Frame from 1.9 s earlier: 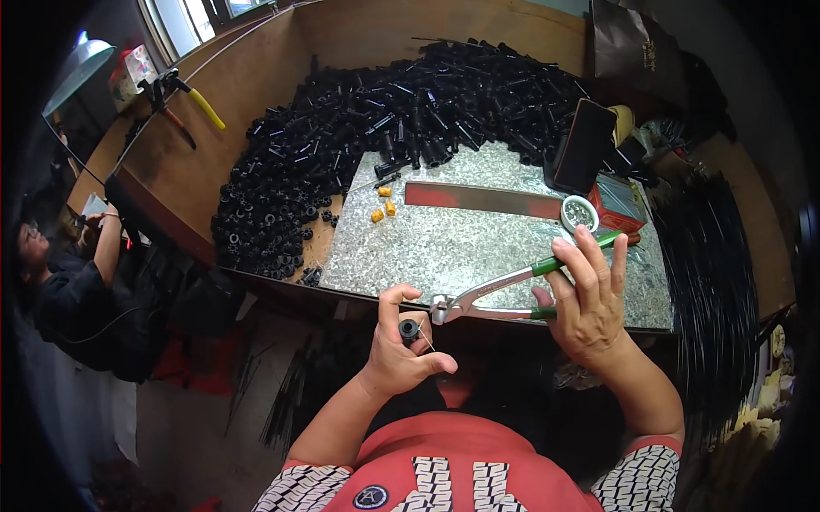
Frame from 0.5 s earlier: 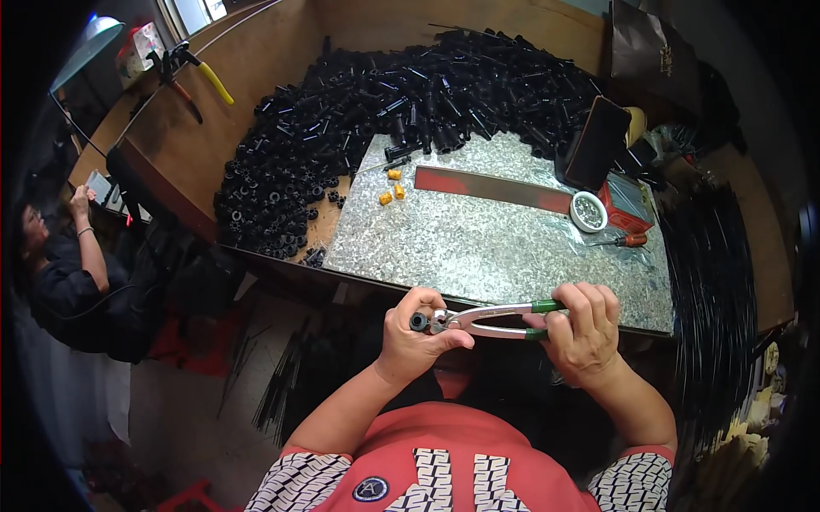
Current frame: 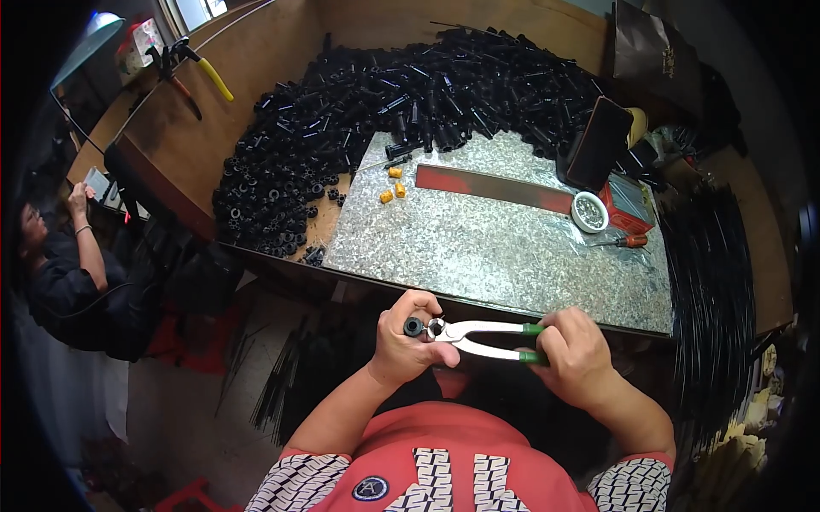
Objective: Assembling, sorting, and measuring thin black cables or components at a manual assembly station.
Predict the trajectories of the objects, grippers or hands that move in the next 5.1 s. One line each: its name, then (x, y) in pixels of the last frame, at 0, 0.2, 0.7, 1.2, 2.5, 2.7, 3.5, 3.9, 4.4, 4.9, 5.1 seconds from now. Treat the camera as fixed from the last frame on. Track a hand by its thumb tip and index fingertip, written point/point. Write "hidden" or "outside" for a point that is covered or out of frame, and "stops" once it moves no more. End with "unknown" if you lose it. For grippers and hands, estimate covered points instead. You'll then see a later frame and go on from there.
green-handled pincers: (497, 340) (485, 370) (489, 362) (497, 394) (497, 351) (493, 354) (515, 318) (500, 330) (515, 322) stops
black rib assembly with round hub: (414, 328) (419, 343) (417, 330) (428, 350) (433, 329) (421, 323) (425, 321) (420, 320) (412, 317) (419, 320) (424, 320)
left hand: (459, 362)/(435, 309) (452, 394)/(445, 329) (458, 378)/(452, 329) (452, 410)/(453, 346) (473, 381)/(450, 300) (468, 367)/(438, 294) (478, 355)/(440, 285) (475, 350)/(435, 294) (464, 352)/(428, 288) (475, 347)/(435, 288) (478, 344)/(440, 289)
right hand: (526, 352)/(550, 346) (509, 402)/(521, 386) (511, 397)/(521, 352) (524, 409)/(518, 422) (515, 378)/(507, 328) (513, 383)/(507, 333) (547, 309)/(560, 309) (524, 335)/(541, 327) (541, 321)/(555, 308) (540, 311)/(553, 304) (544, 310)/(555, 303)

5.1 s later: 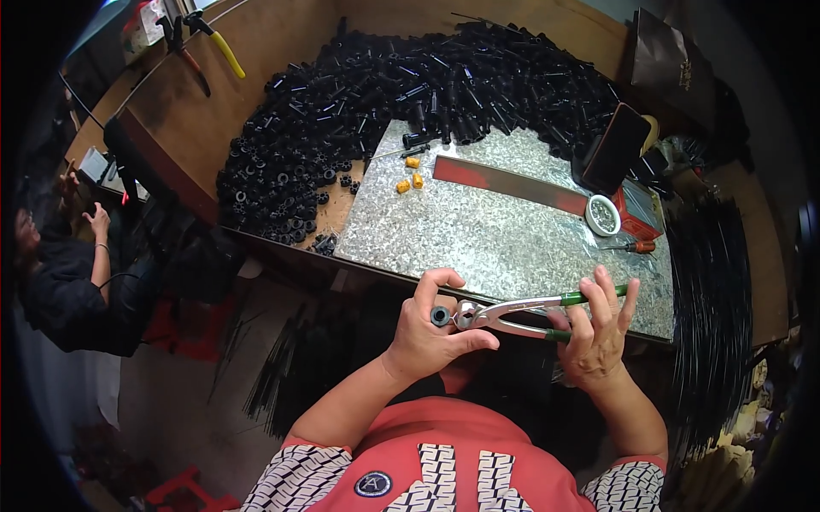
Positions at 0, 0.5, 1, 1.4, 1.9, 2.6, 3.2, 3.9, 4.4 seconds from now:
green-handled pincers: (528, 317) (523, 318) (514, 331) (509, 332) (573, 264) (572, 202) (577, 190) (569, 270) (563, 276)
black rib assembly with round hub: (441, 316) (440, 316) (433, 321) (435, 323) (428, 315) (419, 326) (420, 323) (440, 340) (453, 347)
left hand: (496, 343)/(457, 286) (496, 337)/(459, 286) (493, 343)/(460, 314) (492, 345)/(462, 315) (483, 326)/(454, 291) (475, 339)/(441, 292) (468, 335)/(435, 288) (495, 361)/(460, 301) (507, 373)/(483, 294)
right hand: (559, 311)/(572, 305) (558, 309)/(569, 304) (546, 328)/(547, 308) (525, 327)/(541, 313) (589, 270)/(593, 262) (598, 218)/(598, 218) (599, 215)/(600, 211) (502, 308)/(505, 295) (491, 303)/(494, 292)

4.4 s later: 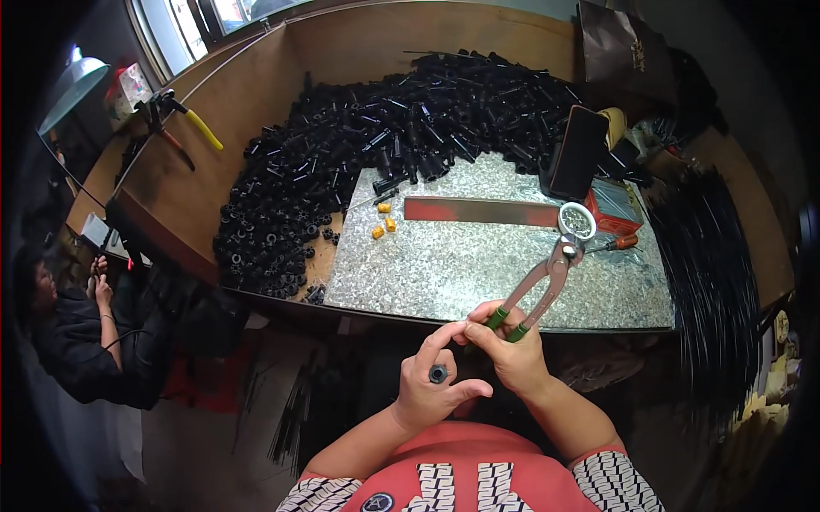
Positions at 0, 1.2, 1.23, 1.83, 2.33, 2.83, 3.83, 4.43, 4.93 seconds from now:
green-handled pincers: (536, 292) (469, 345) (469, 347) (467, 358) (472, 354) (471, 358) (478, 354) (472, 360) (449, 348)
black rib assembly with round hub: (438, 374) (421, 367) (421, 368) (415, 367) (412, 371) (412, 371) (417, 370) (414, 372) (381, 358)
left hand: (493, 391)/(459, 321) (457, 386)/(421, 315) (457, 386)/(421, 315) (450, 388)/(421, 317) (445, 397)/(418, 319) (454, 398)/(419, 317) (468, 389)/(420, 319) (461, 392)/(418, 319) (416, 386)/(395, 309)
right hand: (470, 328)/(471, 317) (436, 364)/(439, 358) (435, 364)/(439, 358) (433, 371)/(434, 362) (433, 368)/(431, 364) (430, 366)/(432, 367) (433, 363)/(429, 363) (426, 369)/(430, 360) (466, 379)/(460, 339)

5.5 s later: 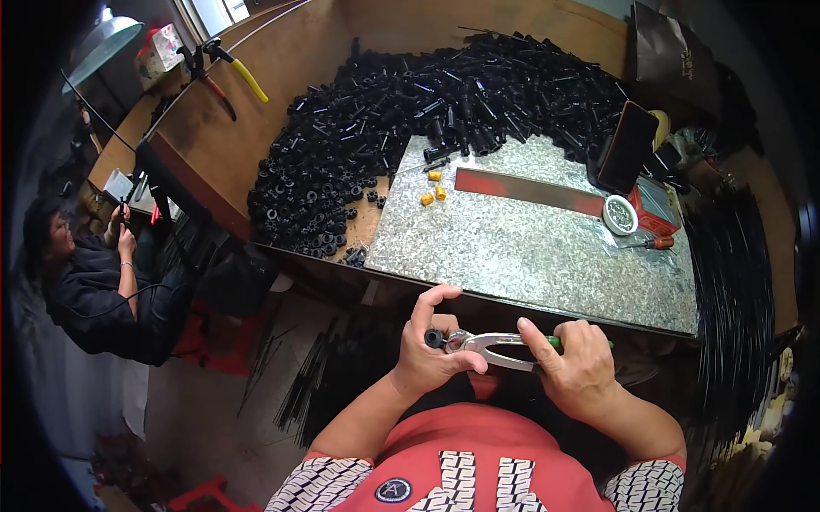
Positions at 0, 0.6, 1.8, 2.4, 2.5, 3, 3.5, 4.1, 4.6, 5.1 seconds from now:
green-handled pincers: (510, 351) (518, 354) (521, 372) (507, 370) (504, 368) (573, 258) (570, 252) (596, 263) stops
black rib assembly with round hub: (434, 339) (447, 335) (440, 349) (431, 345) (427, 346) (190, 364) hidden hidden hidden hidden
left hand: (487, 371)/(456, 290) (500, 362)/(465, 293) (488, 385)/(470, 310) (481, 356)/(457, 304) (477, 353)/(446, 301) (87, 428)/(77, 347) (356, 302)/(349, 289) (421, 207)/(414, 200) (420, 198)/(413, 195) outside
right hand: (548, 356)/(524, 322) (555, 367)/(532, 326) (554, 387)/(533, 349) (535, 386)/(515, 345) (533, 389)/(514, 344) (584, 284)/(589, 242) (582, 292)/(588, 253) (604, 341)/(621, 307) (691, 353)/(717, 328) (706, 345)/(712, 337)

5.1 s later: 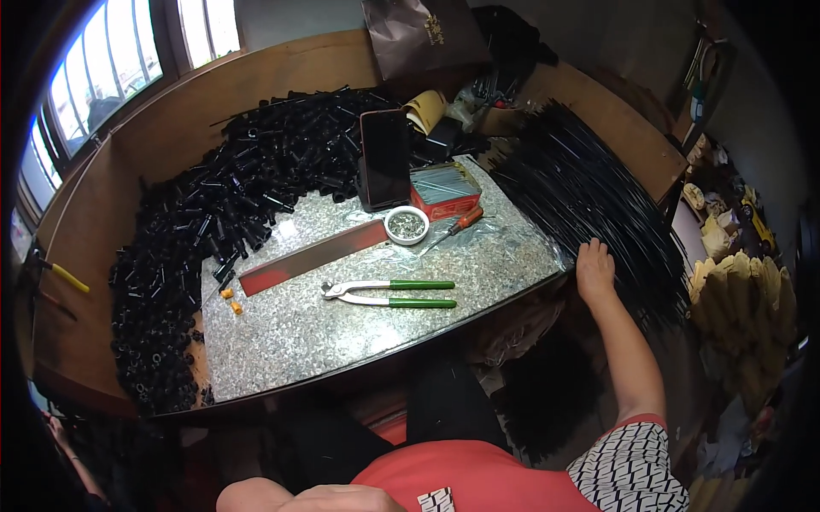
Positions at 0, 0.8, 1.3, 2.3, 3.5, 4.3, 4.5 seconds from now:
bundle of thin black ribs: hidden hidden (575, 207) (583, 178) (470, 106) (296, 185) (319, 182)
left hand: outside outside (378, 482)/(379, 456) unknown
right hand: (585, 263)/(586, 254) (592, 257)/(594, 250) (594, 243)/(608, 244) (622, 214)/(629, 226) (555, 164)/(559, 191) (463, 265)/(474, 258) (447, 267)/(456, 254)

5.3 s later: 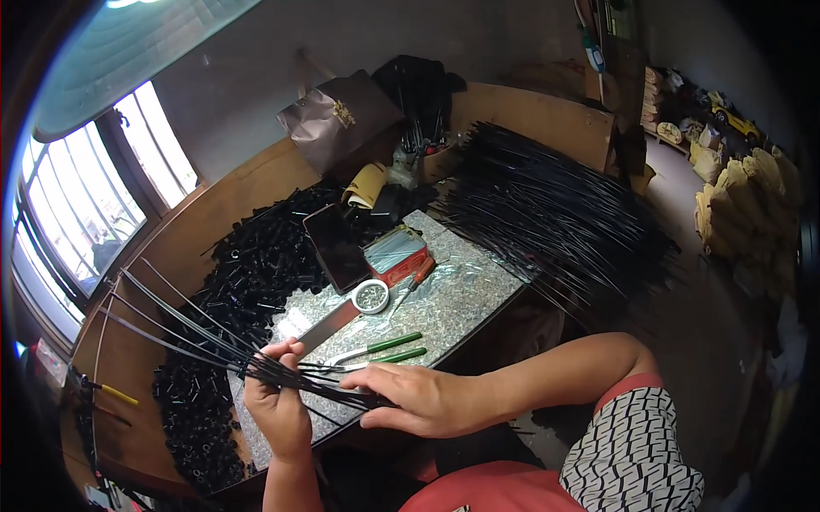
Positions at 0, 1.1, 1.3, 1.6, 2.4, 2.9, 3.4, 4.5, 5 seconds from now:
bundle of thin black ribs: (263, 369) (270, 368) (273, 370) (235, 365) (249, 343) (322, 402) (338, 393) (329, 400) (322, 393)
small bunch of thin black ribs: hidden (408, 209) (276, 313) hidden hidden hidden hidden hidden hidden
single thin black rib: hidden hidden hidden hidden hidden hidden hidden (360, 408) (472, 240)
left hand: (288, 355)/(289, 347) (304, 358)/(288, 338) (311, 368)/(263, 327) (281, 377)/(257, 344) (274, 348)/(272, 329) (350, 445)/(333, 394) (374, 428)/(344, 389) (373, 426)/(340, 386) (372, 434)/(335, 392)
right hand: (367, 423)/(350, 389) (514, 264)/(516, 263) (412, 353)/(412, 350) (363, 417)/(360, 407) (381, 428)/(384, 434) (396, 441)/(399, 439) (407, 439)/(404, 428) (372, 418)/(365, 414) (471, 225)/(463, 225)

